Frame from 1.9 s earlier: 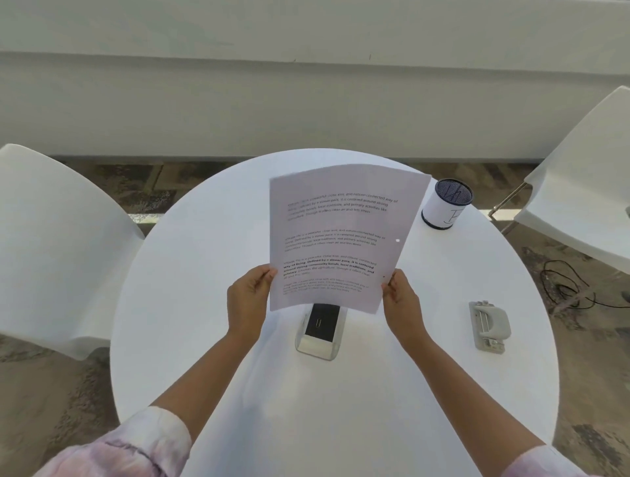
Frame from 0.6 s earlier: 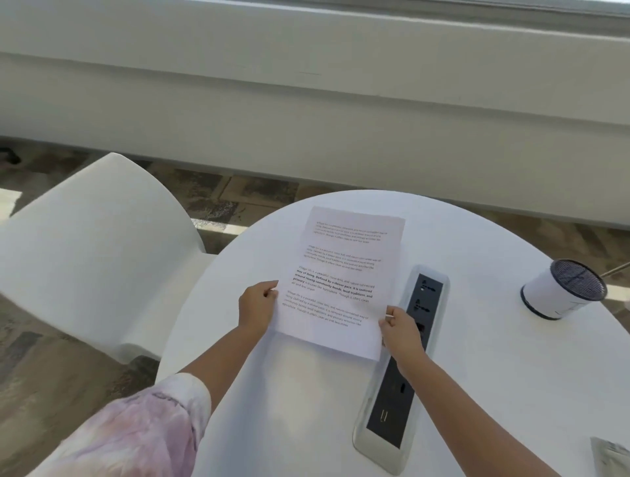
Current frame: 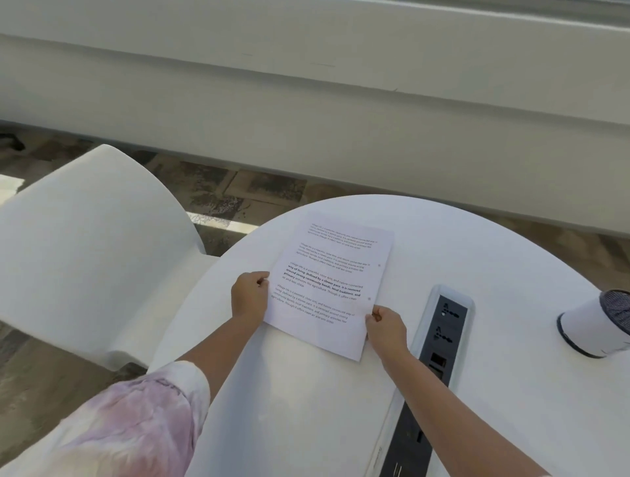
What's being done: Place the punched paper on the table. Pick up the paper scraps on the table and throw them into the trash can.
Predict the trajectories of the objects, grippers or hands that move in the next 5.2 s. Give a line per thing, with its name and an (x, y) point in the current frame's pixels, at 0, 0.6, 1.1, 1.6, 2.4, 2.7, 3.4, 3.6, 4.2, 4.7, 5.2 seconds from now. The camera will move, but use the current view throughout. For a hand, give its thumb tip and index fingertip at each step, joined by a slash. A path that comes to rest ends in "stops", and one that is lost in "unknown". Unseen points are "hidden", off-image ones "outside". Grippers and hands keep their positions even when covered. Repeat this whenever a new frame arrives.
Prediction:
tiny white paper scrap: hidden hidden hidden hidden hidden hidden hidden hidden hidden (579, 470) (555, 462)
left hand: (260, 282)/(267, 275) (259, 274)/(254, 277) (285, 287)/(274, 260) (380, 321)/(357, 267) (542, 428)/(495, 324) outside/(544, 375) outside/(497, 440) outside/(473, 439) (452, 476)/(437, 425) (449, 473)/(438, 424) (448, 471)/(437, 423)
right hand: (371, 316)/(362, 318) (371, 309)/(365, 319) (395, 312)/(402, 292) (456, 337)/(481, 293) outside outside outside outside outside/(571, 470) outside/(573, 459) (562, 464)/(560, 459)

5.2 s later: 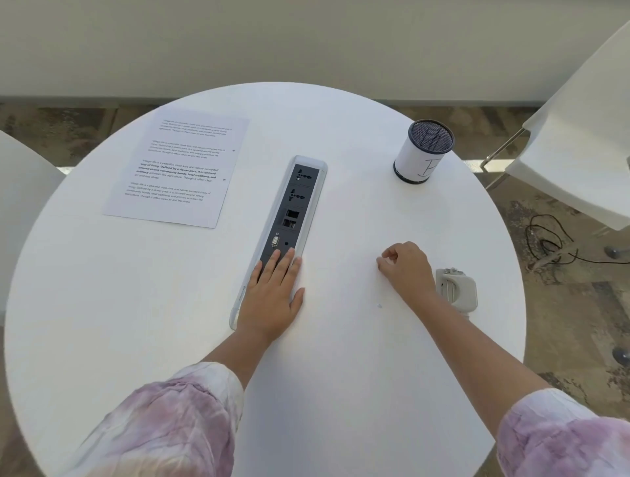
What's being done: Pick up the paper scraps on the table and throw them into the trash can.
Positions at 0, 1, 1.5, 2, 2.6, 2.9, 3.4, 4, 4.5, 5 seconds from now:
tiny white paper scrap: (380, 260) (398, 220) (429, 134) hidden hidden hidden hidden hidden hidden hidden
tiny white paper scrap: hidden hidden hidden hidden (384, 260) (381, 260) (382, 255) (379, 260) (432, 156) (437, 127)
left hand: (299, 287)/(294, 260) (299, 286)/(295, 260) (298, 287)/(295, 261) (299, 287)/(295, 261) (299, 287)/(294, 262) (299, 287)/(294, 262) (298, 287)/(294, 261) (304, 283)/(299, 253) (297, 254)/(292, 227) (297, 252)/(293, 227)
right hand: (383, 258)/(385, 257) (397, 219)/(394, 221) (437, 126)/(434, 134) (412, 157)/(413, 157) (388, 259)/(388, 256) (385, 258)/(386, 256) (388, 254)/(387, 259) (392, 256)/(390, 256) (437, 158)/(437, 168) (441, 124)/(440, 128)

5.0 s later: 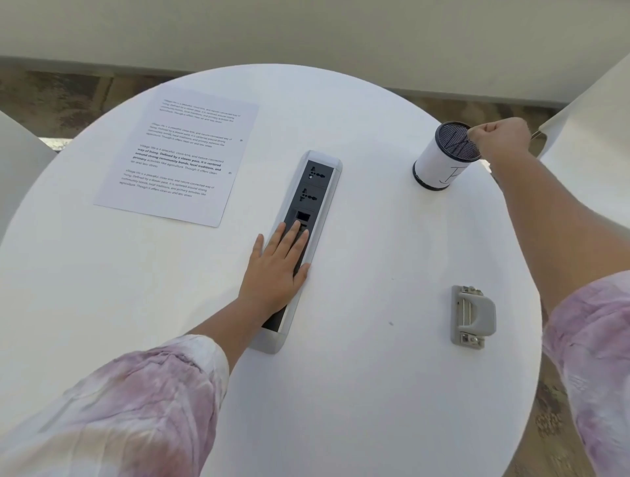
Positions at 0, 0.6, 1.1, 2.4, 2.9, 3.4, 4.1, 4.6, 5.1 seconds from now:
tiny white paper scrap: hidden hidden (392, 280) (394, 276) (394, 277) (422, 216) (461, 137) hidden hidden
right hand: (473, 131)/(470, 135) (398, 267)/(398, 269) (394, 281)/(396, 277) (399, 277)/(397, 277) (400, 276)/(400, 278) (423, 219)/(417, 219) (463, 136)/(459, 139) (391, 320)/(397, 314) (399, 289)/(410, 298)

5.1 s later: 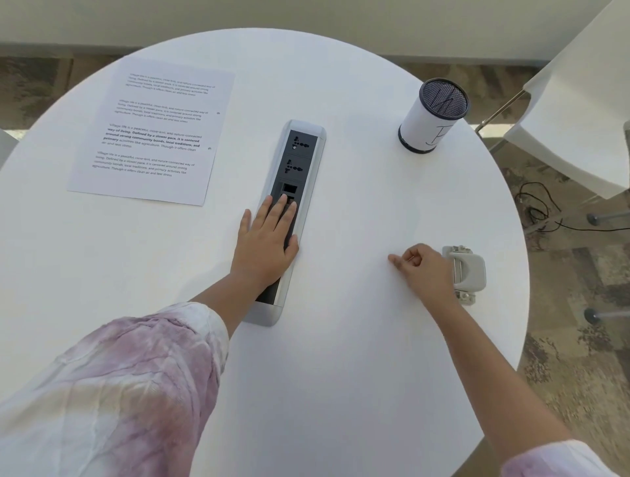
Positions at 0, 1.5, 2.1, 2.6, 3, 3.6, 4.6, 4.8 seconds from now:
tiny white paper scrap: hidden (391, 257) (390, 256) (389, 257) (400, 249) (393, 250) (451, 95) (449, 100)
right hand: (391, 253)/(403, 261) (393, 256)/(392, 259) (391, 256)/(391, 258) (393, 256)/(393, 256) (401, 251)/(400, 251) (394, 252)/(393, 258) (457, 90)/(452, 97) (455, 96)/(451, 100)

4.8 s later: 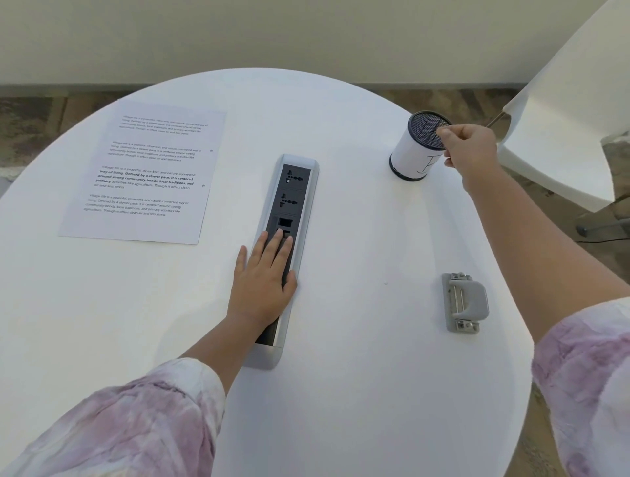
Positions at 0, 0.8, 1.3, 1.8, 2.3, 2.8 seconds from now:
tiny white paper scrap: (385, 282) (385, 282) (385, 281) (431, 189) (436, 131) hidden
right hand: (442, 130)/(439, 132) (386, 285)/(388, 281) (389, 282)/(388, 285) (432, 186)/(427, 189) (448, 116)/(442, 132) (447, 123)/(445, 122)

